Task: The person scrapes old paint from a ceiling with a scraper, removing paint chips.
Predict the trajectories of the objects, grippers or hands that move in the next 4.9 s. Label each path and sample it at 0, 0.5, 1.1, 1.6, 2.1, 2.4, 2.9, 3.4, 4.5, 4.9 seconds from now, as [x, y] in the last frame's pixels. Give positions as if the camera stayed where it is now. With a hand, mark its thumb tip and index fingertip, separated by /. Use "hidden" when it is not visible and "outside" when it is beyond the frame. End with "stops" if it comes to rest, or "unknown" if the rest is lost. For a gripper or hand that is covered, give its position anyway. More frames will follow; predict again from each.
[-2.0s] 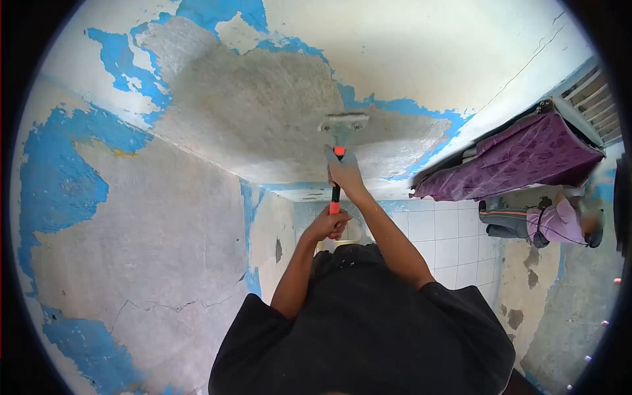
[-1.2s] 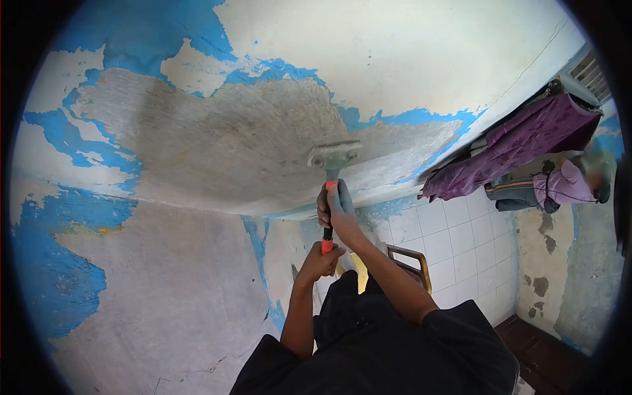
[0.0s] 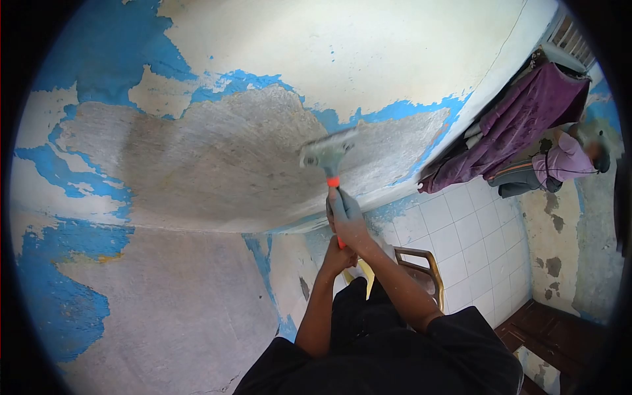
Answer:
paint scraper with orange and black handle: [333, 182] [339, 181] [340, 173] [340, 172] [348, 180] [347, 179] [349, 178] [355, 181] [352, 157] [354, 176]
left hand: [355, 240]/[356, 248] [369, 235]/[369, 244] [368, 233]/[367, 241] [368, 230]/[366, 237] [374, 245]/[372, 252] [378, 242]/[378, 245] [378, 237]/[377, 242] [386, 237]/[381, 243] [390, 227]/[385, 236] [391, 245]/[384, 257]
right hand: [333, 190]/[330, 206] [337, 192]/[335, 204] [337, 182]/[336, 202] [336, 182]/[335, 202] [342, 187]/[343, 208] [343, 187]/[346, 205] [341, 187]/[350, 203] [348, 191]/[356, 204] [342, 173]/[351, 190] [345, 191]/[353, 207]

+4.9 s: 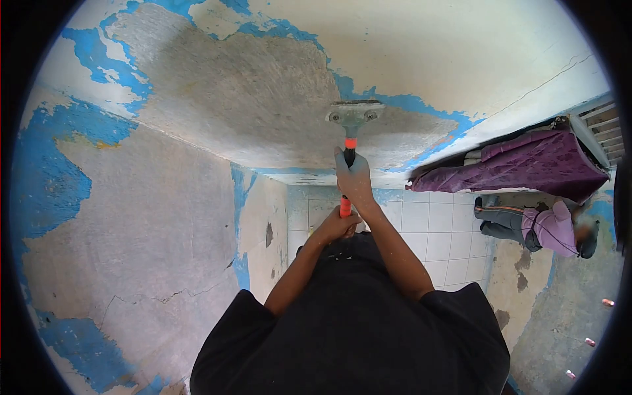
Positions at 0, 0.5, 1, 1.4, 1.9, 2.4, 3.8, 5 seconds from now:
paint scraper with orange and black handle: [351, 143] [345, 144] [343, 150] [341, 150] [340, 153] [340, 153] [341, 152] [350, 127]
left hand: [360, 218]/[350, 225] [355, 217]/[346, 225] [355, 219]/[345, 228] [354, 219]/[346, 227] [351, 219]/[342, 226] [353, 217]/[345, 225] [352, 216]/[344, 224] [358, 205]/[348, 213]
right hand: [337, 152]/[339, 169] [332, 152]/[334, 169] [331, 156]/[337, 173] [329, 156]/[335, 171] [327, 159]/[331, 174] [328, 159]/[332, 173] [328, 155]/[333, 173] [334, 133]/[339, 154]

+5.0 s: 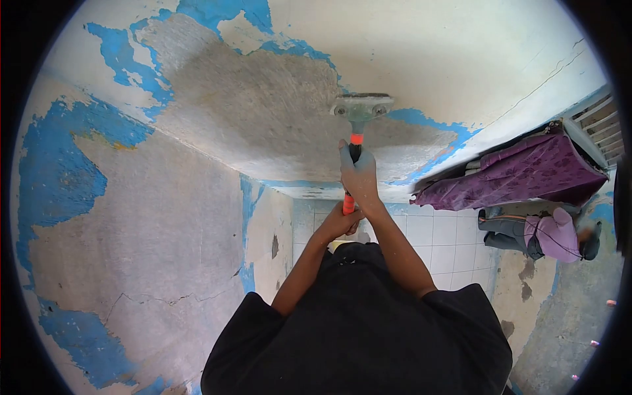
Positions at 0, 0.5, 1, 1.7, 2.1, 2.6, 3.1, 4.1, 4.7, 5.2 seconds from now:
paint scraper with orange and black handle: [357, 139] [361, 139] [360, 159] [360, 153] [365, 141] [353, 138] [338, 140] [329, 149] [341, 163] [347, 158]
left hand: [364, 213]/[355, 221] [367, 210]/[356, 220] [364, 228]/[354, 235] [364, 228]/[353, 234] [365, 220]/[356, 225] [358, 214]/[349, 222] [350, 211]/[342, 219] [351, 217]/[343, 224] [354, 226]/[346, 233] [356, 228]/[348, 236]
right hand: [343, 144]/[347, 164] [348, 143]/[351, 163] [348, 162]/[352, 180] [347, 157]/[352, 176] [350, 145]/[354, 168] [339, 145]/[341, 163] [324, 145]/[328, 165] [319, 155]/[326, 173] [331, 168]/[335, 184] [334, 161]/[340, 179]

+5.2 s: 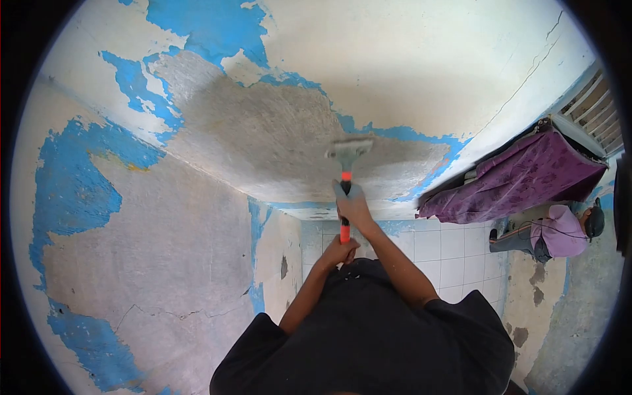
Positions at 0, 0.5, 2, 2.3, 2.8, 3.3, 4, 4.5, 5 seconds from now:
paint scraper with orange and black handle: [347, 177] [347, 175] [351, 177] [351, 170] [349, 173] [353, 178] [350, 175] [349, 171] [349, 159]
left hand: [358, 244]/[351, 251] [359, 245]/[353, 253] [362, 244]/[355, 252] [361, 239]/[354, 247] [362, 239]/[355, 247] [364, 244]/[355, 252] [364, 241]/[356, 249] [363, 237]/[355, 245] [364, 229]/[354, 237]
right hand: [334, 181]/[340, 198] [335, 181]/[341, 197] [339, 182]/[344, 198] [337, 177]/[343, 194] [337, 179]/[344, 195] [340, 182]/[347, 198] [339, 181]/[343, 198] [336, 176]/[344, 192] [336, 164]/[343, 183]

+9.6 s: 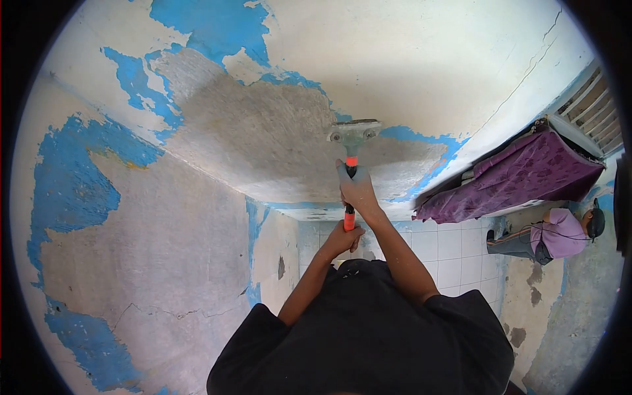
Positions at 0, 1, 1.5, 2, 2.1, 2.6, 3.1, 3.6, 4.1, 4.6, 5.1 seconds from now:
paint scraper with orange and black handle: [352, 162] [347, 176] [347, 180] [345, 179] [344, 172] [342, 173] [343, 170] [341, 180] [344, 183] [348, 176] [347, 176]
left hand: [363, 229]/[356, 238] [362, 241]/[354, 249] [361, 242]/[354, 249] [358, 241]/[351, 249] [358, 236]/[351, 245] [358, 237]/[351, 245] [363, 231]/[356, 239] [363, 241]/[356, 250] stops
right hand: [338, 163]/[344, 185] [336, 177]/[343, 196] [337, 182]/[341, 199] [334, 180]/[340, 198] [332, 172]/[338, 191] [331, 174]/[335, 194] [332, 169]/[340, 189] [330, 180]/[339, 198] [335, 182]/[341, 200] [337, 177]/[342, 196] [336, 175]/[341, 193]

